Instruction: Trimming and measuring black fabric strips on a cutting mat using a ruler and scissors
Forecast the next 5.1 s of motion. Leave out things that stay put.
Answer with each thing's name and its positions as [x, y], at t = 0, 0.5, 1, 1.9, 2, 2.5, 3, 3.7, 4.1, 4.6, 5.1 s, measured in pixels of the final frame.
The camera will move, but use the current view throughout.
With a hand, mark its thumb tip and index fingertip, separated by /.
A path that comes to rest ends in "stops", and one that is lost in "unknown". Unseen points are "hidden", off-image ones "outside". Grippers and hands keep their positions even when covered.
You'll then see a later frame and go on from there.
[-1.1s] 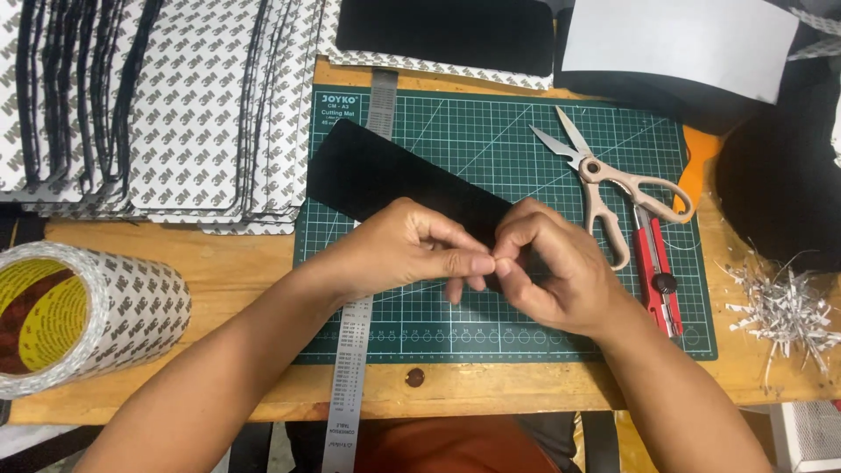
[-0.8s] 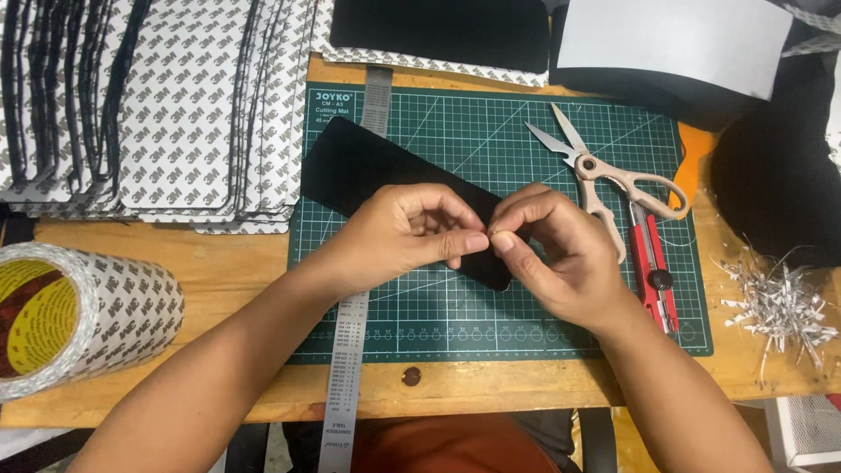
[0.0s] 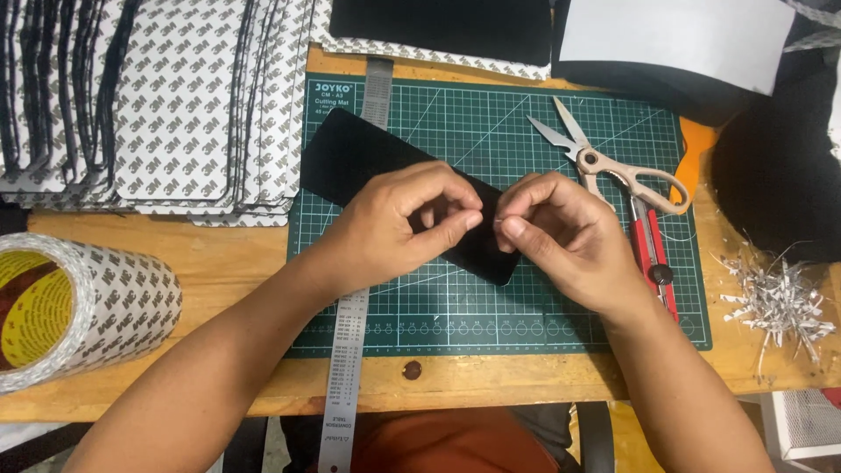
black fabric strip with rounded corners: [415, 194] [415, 194] [415, 194] [415, 194] [415, 194] [415, 194] [415, 194] [415, 198] [413, 207] [402, 219] [406, 224]
left hand: [474, 220]/[478, 213] [472, 224]/[469, 226] [488, 293]/[476, 304] [500, 322]/[473, 274] [500, 326]/[476, 274] [499, 329]/[479, 273] [487, 233]/[475, 242] [478, 258]/[481, 170] [484, 269]/[491, 171] [480, 245]/[479, 187] [476, 250]/[487, 170]
right hand: [507, 226]/[504, 219] [590, 195]/[564, 201] [795, 295]/[786, 277] [506, 333]/[508, 324] [505, 337]/[507, 325] [509, 337]/[513, 330] [757, 302]/[741, 281] [684, 281]/[675, 260] [544, 286]/[558, 235] [391, 450]/[363, 391] [397, 413]/[359, 380]

